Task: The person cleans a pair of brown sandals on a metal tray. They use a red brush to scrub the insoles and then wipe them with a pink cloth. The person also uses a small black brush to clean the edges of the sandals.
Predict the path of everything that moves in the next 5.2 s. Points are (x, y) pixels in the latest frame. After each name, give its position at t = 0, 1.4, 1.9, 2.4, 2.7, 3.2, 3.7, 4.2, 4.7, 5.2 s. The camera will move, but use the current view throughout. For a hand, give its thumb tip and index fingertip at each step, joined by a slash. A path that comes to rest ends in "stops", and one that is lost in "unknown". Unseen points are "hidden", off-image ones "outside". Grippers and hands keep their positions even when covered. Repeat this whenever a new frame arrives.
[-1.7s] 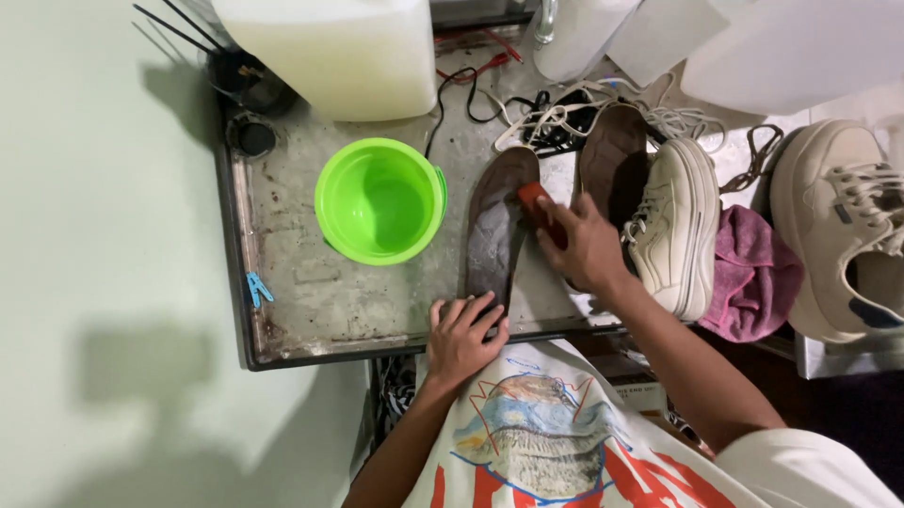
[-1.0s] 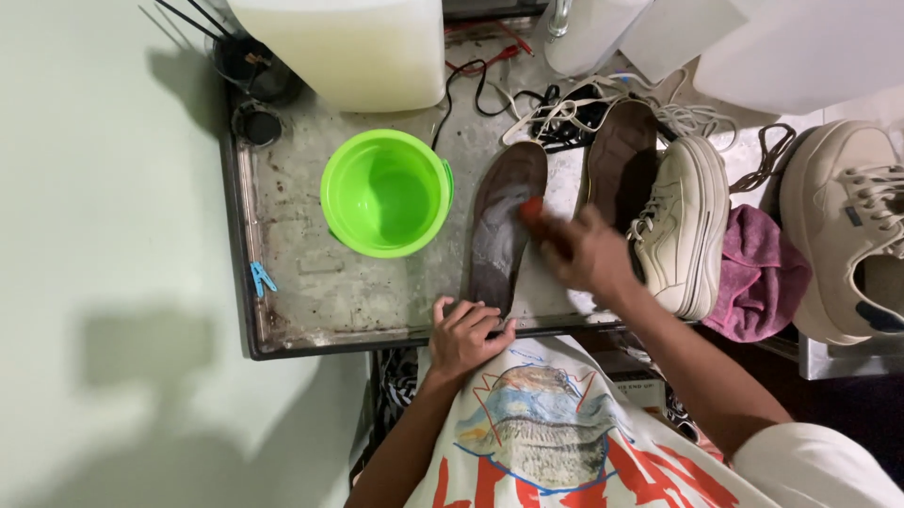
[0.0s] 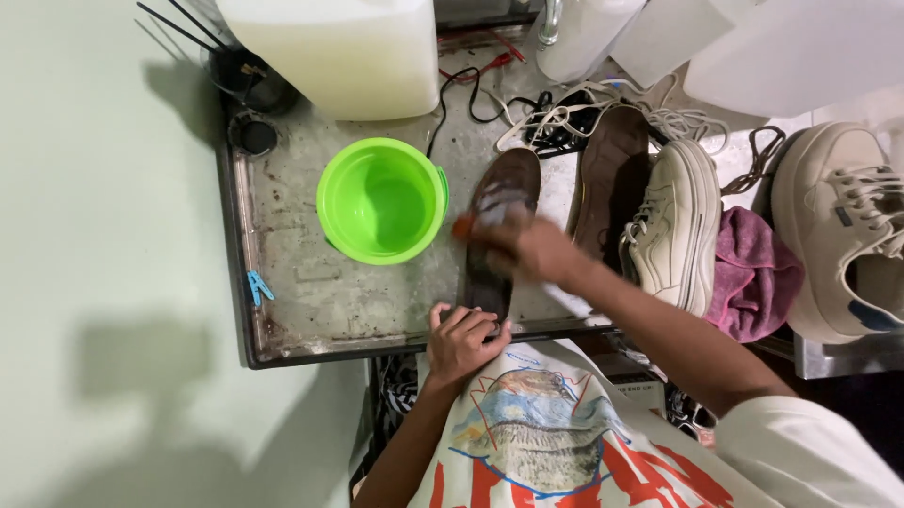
red scrub brush: (477, 234) (542, 244) (549, 290) stops
pink cloth: (753, 275) (753, 275) (753, 275) (743, 269) (764, 283) (867, 292) (500, 232) (487, 218) (490, 226) (504, 200)
brown insole: (497, 226) (502, 226) (506, 234) (513, 211) (513, 211) (508, 205) (511, 185) (509, 184) (505, 191) (505, 192)
left hand: (507, 320)/(493, 332) (505, 319)/(494, 332) (487, 298)/(467, 269) (480, 266)/(467, 260) (489, 263)/(474, 255) (516, 318)/(510, 303) (500, 323)/(490, 309) (502, 323)/(498, 300) stops
right hand: (487, 261)/(477, 232) (534, 275)/(540, 244) (734, 256)/(749, 239) (740, 291)/(756, 297) (811, 291)/(811, 285) (885, 315)/(890, 313) (500, 264)/(502, 253) (510, 251)/(493, 231) (525, 257)/(493, 231) (524, 246)/(515, 213)

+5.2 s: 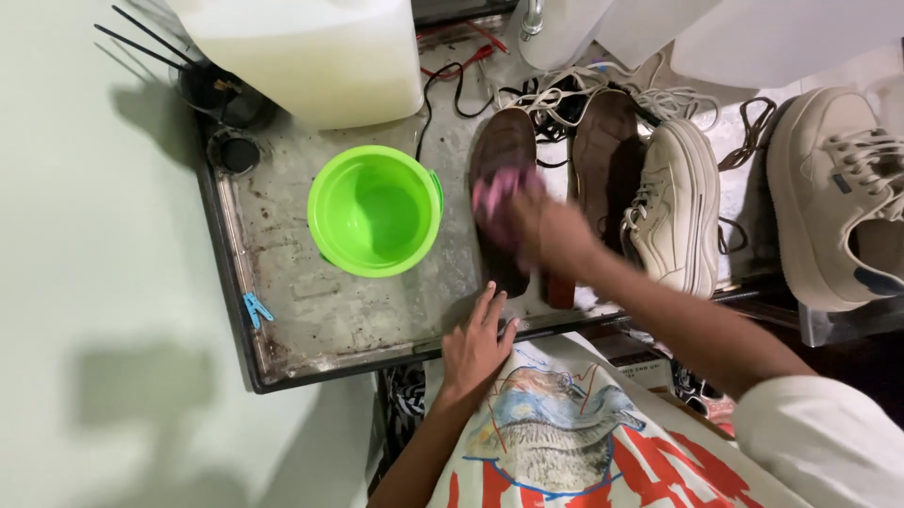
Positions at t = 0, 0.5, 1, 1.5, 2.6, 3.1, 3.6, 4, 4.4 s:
pink cloth: (504, 202) (514, 185) (501, 210) (488, 188) (494, 158) (498, 139) (492, 140) (495, 262) (495, 207)
brown insole: (501, 190) (498, 209) (501, 192) (500, 213) (497, 218) (497, 209) (499, 211) (496, 195) (498, 190)
right hand: (525, 243)/(513, 211) (522, 247)/(516, 157) (526, 229)/(521, 215) (506, 206)/(497, 205) (525, 191)/(507, 158) (490, 161)/(500, 123) (504, 152)/(500, 135) (506, 279)/(503, 271) (504, 231)/(503, 225)

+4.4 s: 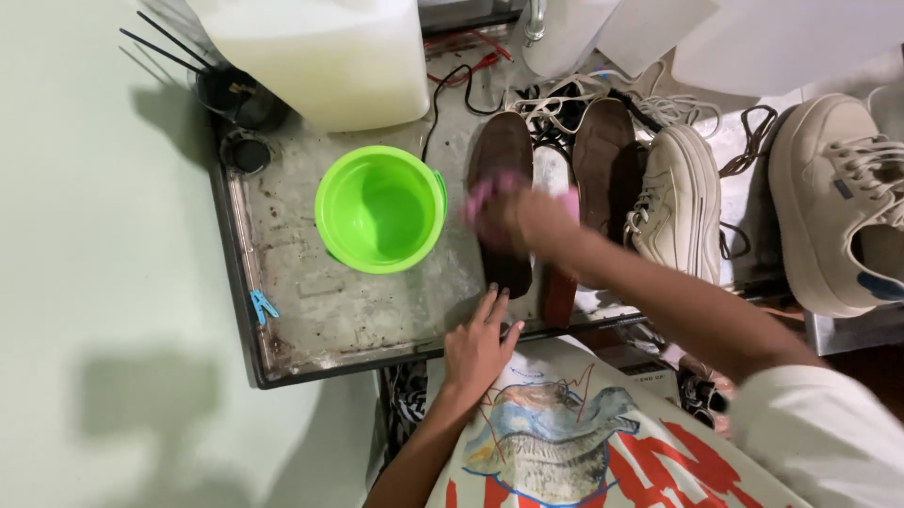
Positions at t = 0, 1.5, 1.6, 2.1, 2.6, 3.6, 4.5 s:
pink cloth: (497, 205) (495, 249) (490, 239) (495, 248) (492, 198) (487, 110) (497, 262)
right hand: (507, 232)/(506, 226) (528, 265)/(521, 275) (511, 245)/(502, 248) (511, 270)/(494, 260) (487, 207)/(481, 198) (506, 123)/(495, 110) (515, 281)/(489, 273)

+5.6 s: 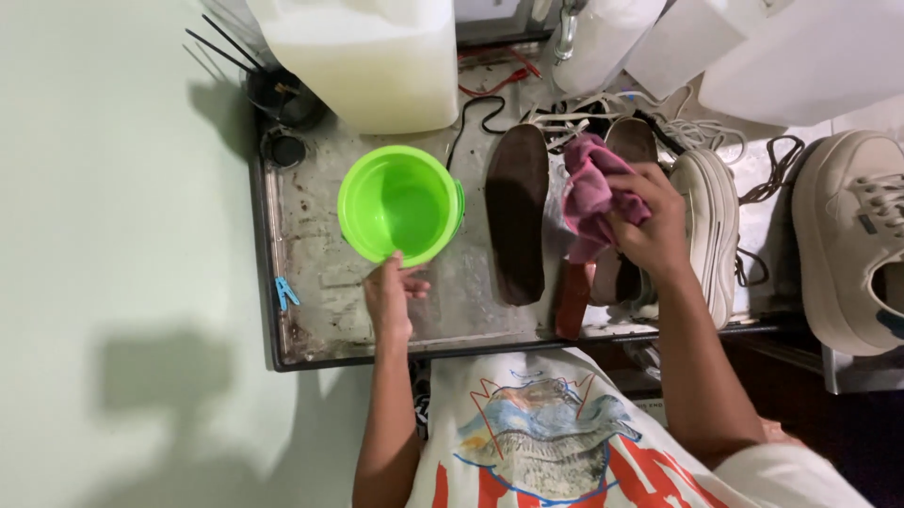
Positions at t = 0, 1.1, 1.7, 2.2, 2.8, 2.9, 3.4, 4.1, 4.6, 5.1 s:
red scrub brush: (572, 298) (572, 298) (572, 298) (572, 298) (572, 298) (572, 298) (572, 298) (607, 252) (617, 249) (617, 249)
pink cloth: (596, 195) (806, 201) (736, 169) (562, 223) (479, 258) (476, 259) (446, 262) (402, 273) (483, 273) (504, 172)
green plastic bucket: (400, 206) (319, 180) stops
brown insole: (516, 214) (519, 213) (415, 234) (408, 226) stops
brown insole: (629, 162) (629, 162) (629, 162) (629, 162) (632, 194) (631, 194) (631, 203) (493, 218) (493, 218) (483, 237)
left hand: (395, 255)/(412, 265) (510, 271)/(495, 290) (403, 290)/(398, 303) (507, 285)/(468, 267) (486, 280)/(479, 267) (485, 280)/(477, 267) (461, 280)/(456, 271) (433, 272)/(386, 256) (498, 320)/(460, 294) (488, 322)/(480, 310)
right hand: (611, 211)/(600, 185) (811, 212)/(850, 195) (734, 183)/(754, 163) (563, 235)/(576, 202) (590, 227)/(612, 228) (598, 228)/(617, 233) (609, 219)/(612, 214) (583, 266)/(596, 223) (499, 299)/(487, 268) (526, 205)/(508, 162)

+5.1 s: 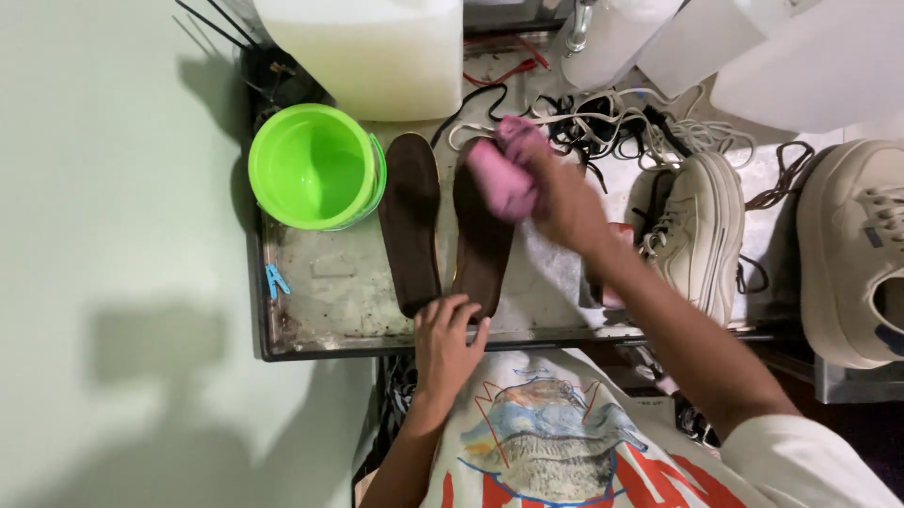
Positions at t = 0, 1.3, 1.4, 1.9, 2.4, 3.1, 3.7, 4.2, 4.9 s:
pink cloth: (506, 169) (542, 153) (500, 169) (544, 202) (564, 230) (570, 221) (570, 222) (570, 247) (570, 247)
left hand: (483, 322)/(475, 310) (493, 279)/(475, 250) (487, 248)/(467, 206) (483, 252)/(466, 198) (487, 249)/(465, 199) (495, 186)/(486, 189) (374, 269)/(368, 275) (468, 243)/(460, 211) (480, 236)/(464, 204)
right hand: (527, 204)/(511, 160) (552, 136)/(552, 121) (501, 177)/(506, 123) (556, 208)/(556, 203) (551, 270)/(556, 252) (562, 249)/(549, 230) (553, 255)/(544, 228) (499, 196)/(494, 185) (496, 190)/(504, 191)

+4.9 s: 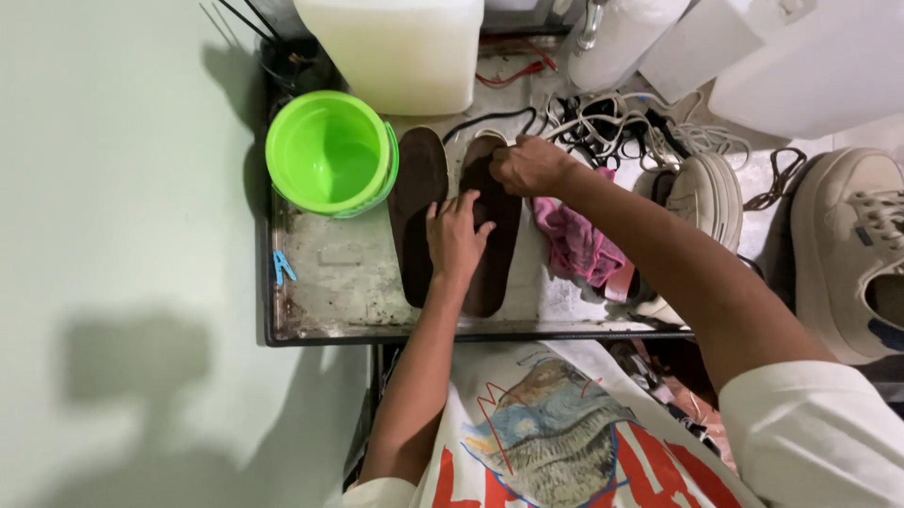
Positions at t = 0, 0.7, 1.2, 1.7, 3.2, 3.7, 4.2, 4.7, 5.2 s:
pink cloth: (578, 237) (578, 225) (588, 227) (576, 224) (467, 276) (473, 289) (477, 256) (520, 135) (523, 271)
brown insole: (492, 226) (492, 226) (491, 230) (490, 224) (488, 215) (488, 216) (486, 205) (490, 221) (495, 201)
left hand: (490, 226)/(475, 194) (499, 181)/(495, 188) (505, 184)/(496, 180) (394, 250)/(385, 255) (502, 353)/(482, 322) (500, 356)/(485, 324) (496, 342)/(482, 315) (496, 339)/(486, 314) (557, 295)/(527, 264)
right hand: (506, 184)/(514, 185) (571, 215)/(577, 212) (621, 212)/(624, 217) (566, 275)/(572, 206) (491, 313)/(475, 306) (484, 312)/(471, 315) (491, 291)/(484, 286) (534, 168)/(536, 135) (534, 310)/(535, 242)

